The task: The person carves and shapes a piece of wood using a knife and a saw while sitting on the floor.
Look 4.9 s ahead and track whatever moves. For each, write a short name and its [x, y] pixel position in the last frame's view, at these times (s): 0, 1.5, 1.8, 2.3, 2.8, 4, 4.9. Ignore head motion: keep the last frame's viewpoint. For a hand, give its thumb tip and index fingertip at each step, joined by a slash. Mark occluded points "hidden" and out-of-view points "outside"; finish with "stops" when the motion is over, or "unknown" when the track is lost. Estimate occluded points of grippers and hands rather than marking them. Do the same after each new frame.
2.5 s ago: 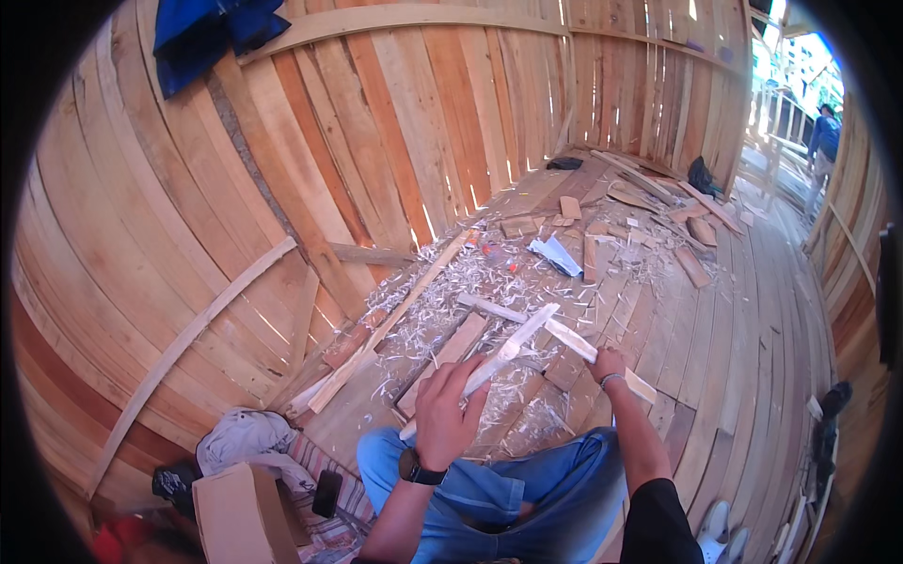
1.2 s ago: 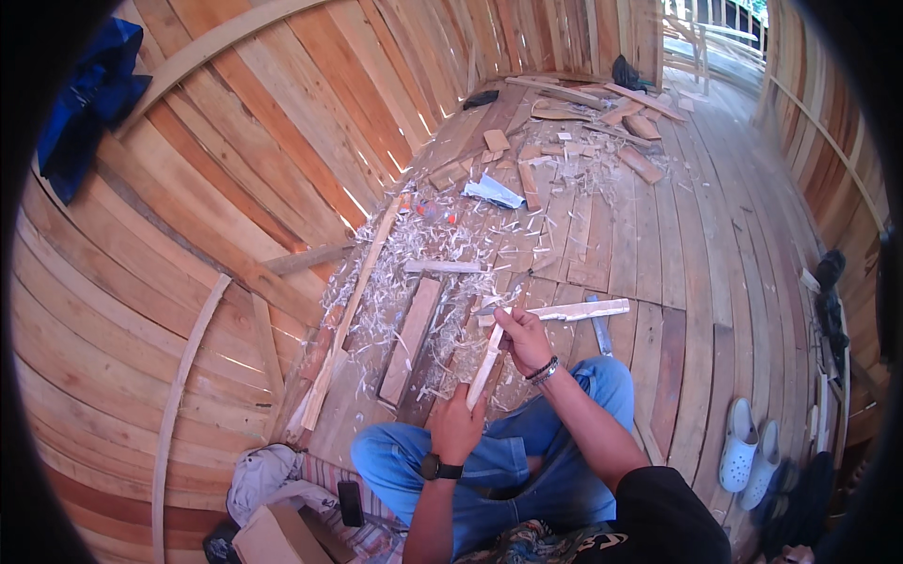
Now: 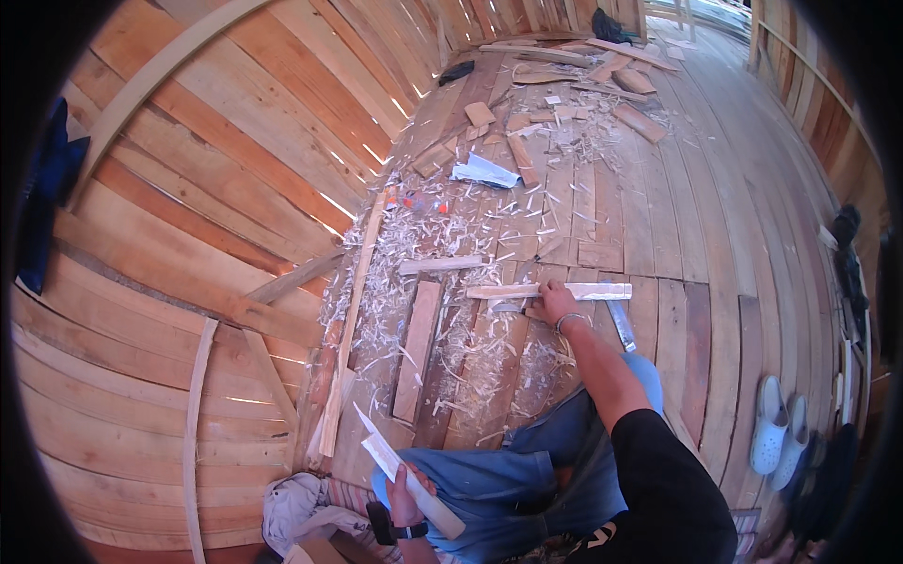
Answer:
carved knife-shaped wood piece: [405, 477] [419, 444] [453, 416] [467, 444] [453, 442] [420, 460] [469, 464]
curved knife with wooden handle: [533, 310] [469, 433] [483, 414] [493, 428] [483, 433] [477, 415] [527, 366]
left hand: [397, 465]/[409, 469] [431, 444]/[419, 445] [455, 433]/[447, 436] [480, 451]/[478, 453] [457, 459]/[442, 454] [427, 464]/[413, 454] [471, 474]/[457, 461]
right hand: [537, 305]/[540, 294] [495, 423]/[502, 419] [507, 415]/[512, 409] [511, 428]/[509, 418] [509, 431]/[517, 423] [492, 438]/[491, 420] [517, 397]/[515, 389]

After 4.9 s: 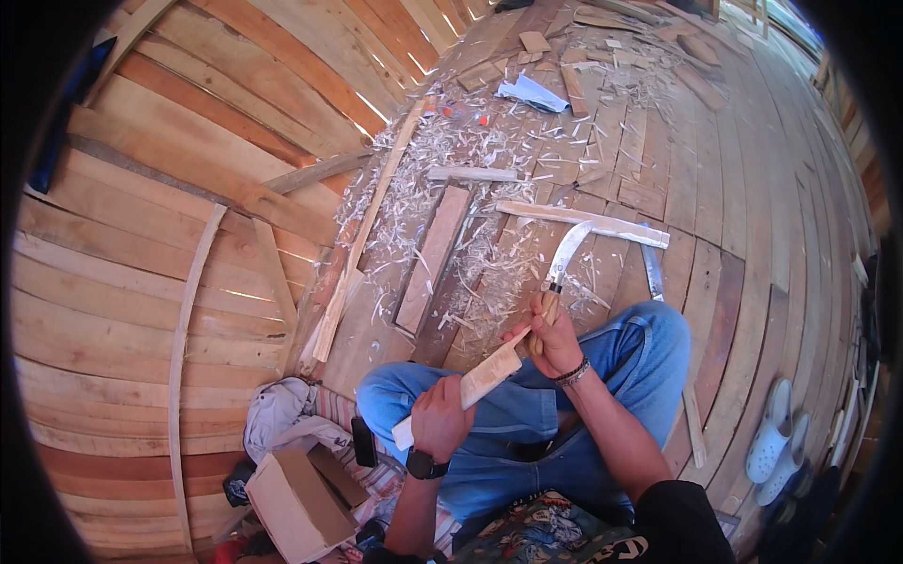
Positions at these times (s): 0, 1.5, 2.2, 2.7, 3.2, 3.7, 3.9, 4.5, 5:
carved knife-shaped wood piece: [468, 386] [477, 328] [417, 354] [419, 349] [410, 356] [402, 363] [406, 367] [395, 363] [402, 365]
curved knife with wooden handle: [555, 282] [554, 217] [544, 290] stops
long wooden-handled saw: [653, 275] [653, 275] [653, 275] [653, 275] [667, 280] [730, 345] [723, 331] [444, 364] [448, 371]
left hand: [468, 399]/[457, 381] [469, 359]/[472, 363] [429, 364]/[408, 358] [425, 363]/[409, 349] [411, 370]/[400, 358] [409, 371]/[398, 359] [418, 371]/[403, 363] [411, 357]/[393, 368] [423, 356]/[399, 369]
right hand: [536, 316]/[534, 309] [537, 250]/[549, 253] [703, 292]/[708, 289] [683, 339]/[685, 333] [694, 344]/[701, 348] [757, 384]/[752, 389] [738, 395]/[726, 393] [515, 409]/[517, 394] [519, 416]/[525, 403]

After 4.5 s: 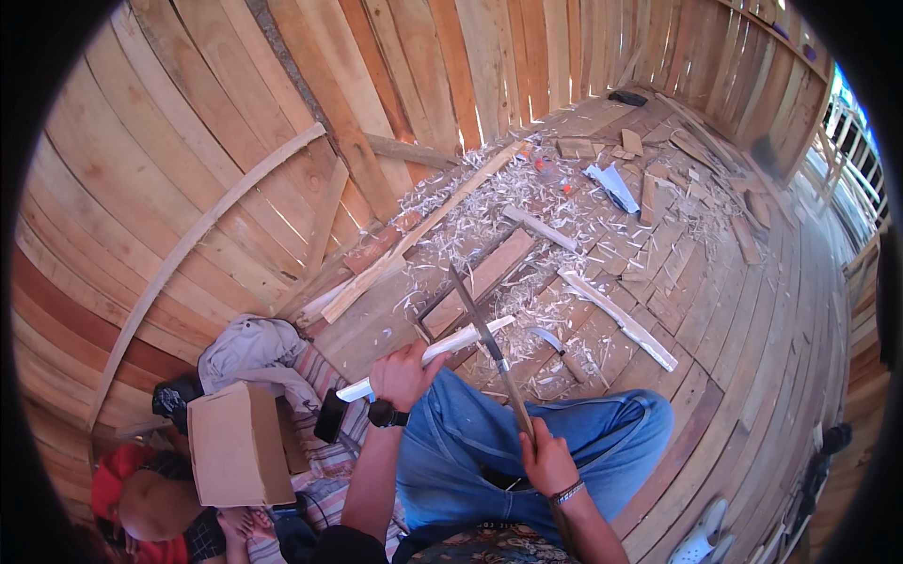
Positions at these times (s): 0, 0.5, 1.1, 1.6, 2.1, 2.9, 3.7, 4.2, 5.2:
long wooden-handled saw: [504, 369] [503, 377] [518, 352] [521, 398] [526, 357] [506, 370] [515, 379] [517, 368] [505, 364]
left hand: [447, 355]/[421, 358] [457, 359]/[426, 361] [459, 361]/[430, 363] [456, 355]/[426, 359] [457, 359]/[428, 361] [450, 355]/[419, 359] [450, 354]/[418, 358] [436, 334]/[411, 340] [457, 361]/[421, 351]
right hand: [523, 436]/[528, 424] [521, 444]/[529, 435] [526, 423]/[533, 410] [533, 470]/[539, 458] [535, 427]/[540, 419] [510, 414]/[516, 407] [523, 441]/[529, 433] [524, 436]/[529, 424] [512, 416]/[519, 408]

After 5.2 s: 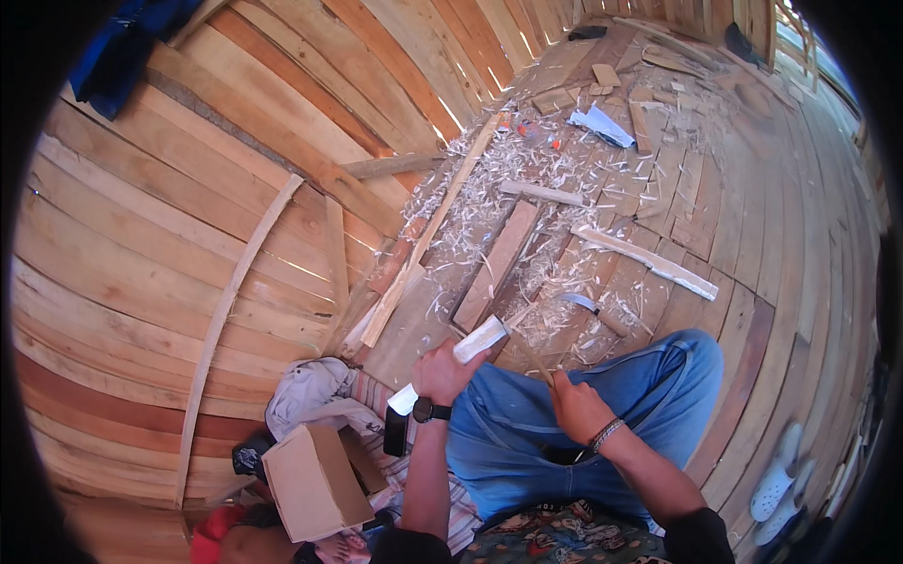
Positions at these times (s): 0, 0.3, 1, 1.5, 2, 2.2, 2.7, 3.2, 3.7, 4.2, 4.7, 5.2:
long wooden-handled saw: [525, 347] [530, 319] [537, 356] [539, 336] [540, 357] [542, 355] [544, 340] [535, 337] [537, 331] [543, 347] [514, 304] [539, 339]
left hand: [487, 353]/[454, 352] [491, 354]/[458, 353] [488, 348]/[457, 349] [482, 342]/[453, 342] [485, 343]/[457, 347] [491, 342]/[462, 347] [480, 334]/[456, 342] [487, 340]/[464, 343] [480, 332]/[457, 343] stops
right hand: [552, 393]/[559, 383] [560, 387]/[565, 378] [573, 416]/[577, 405] [578, 402]/[580, 392] [578, 418]/[579, 409] [566, 391]/[566, 384] [582, 404]/[582, 397] [574, 393]/[574, 385] [577, 391]/[577, 383] [584, 404]/[585, 396] [551, 348]/[555, 340] [582, 394]/[584, 379]

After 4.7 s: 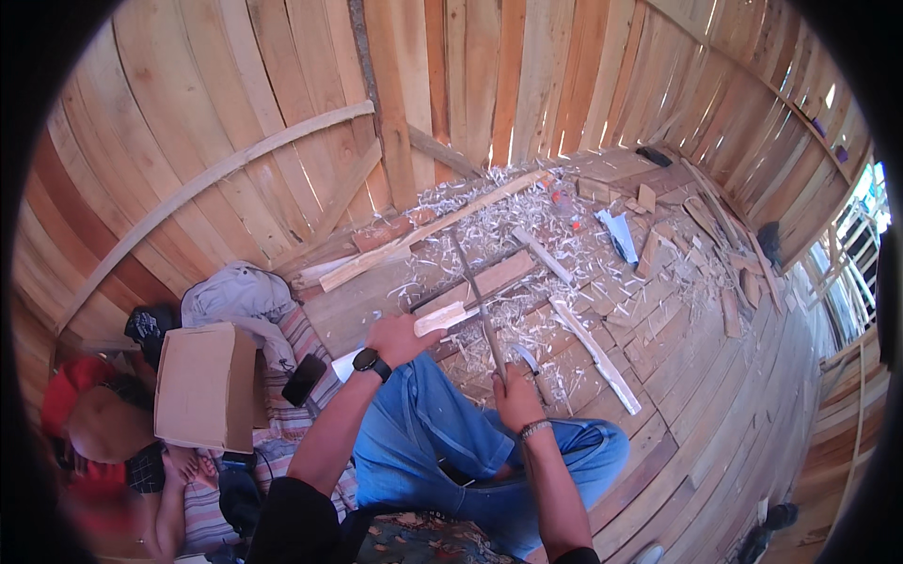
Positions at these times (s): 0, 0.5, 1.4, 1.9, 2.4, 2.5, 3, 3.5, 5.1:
carved knife-shaped wood piece: [419, 329] [422, 328] [422, 328] [423, 330] [423, 330] [422, 329] [423, 326] [419, 326] [452, 334]
long wooden-handled saw: [488, 324] [494, 364] [502, 370] [502, 377] [503, 380] [502, 381] [487, 341] [508, 336] [593, 279]
left hand: [448, 337]/[418, 332] [449, 334]/[415, 332] [449, 333]/[416, 331] [448, 336]/[419, 331] [450, 334]/[416, 332] [450, 335]/[416, 333] [447, 330]/[417, 329] [446, 329]/[414, 329] [472, 350]/[434, 332]
right hand: [500, 377]/[504, 372] [507, 428]/[513, 416] [513, 435]/[519, 427] [512, 441]/[518, 435] [512, 442]/[519, 435] [512, 443]/[518, 437] [496, 401]/[504, 395] [513, 405]/[521, 398] [590, 319]/[599, 309]

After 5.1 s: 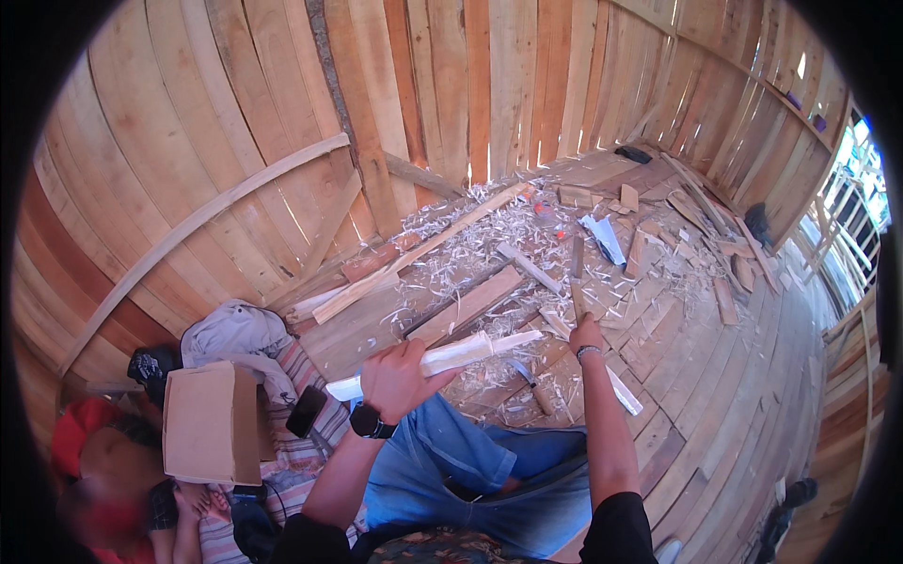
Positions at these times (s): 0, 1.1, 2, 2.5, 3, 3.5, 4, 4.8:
carved knife-shaped wood piece: [437, 360] [445, 418] [432, 413] [391, 373] [391, 369] [394, 364] stops
long wooden-handled saw: [577, 289] [581, 330] [581, 330] [564, 310] [515, 320] [500, 356] [470, 407] [466, 408]
left hand: [458, 373]/[420, 359] [464, 439]/[430, 414] [439, 419]/[415, 416] [407, 380]/[381, 372] [408, 374]/[384, 364] [409, 371]/[391, 357] stops
right hand: [578, 329]/[586, 318] [497, 439]/[509, 429] [533, 377]/[550, 362] [556, 389]/[562, 390] [505, 485]/[519, 466] [536, 456]/[550, 441] [516, 485]/[528, 485] [501, 482]/[501, 477]

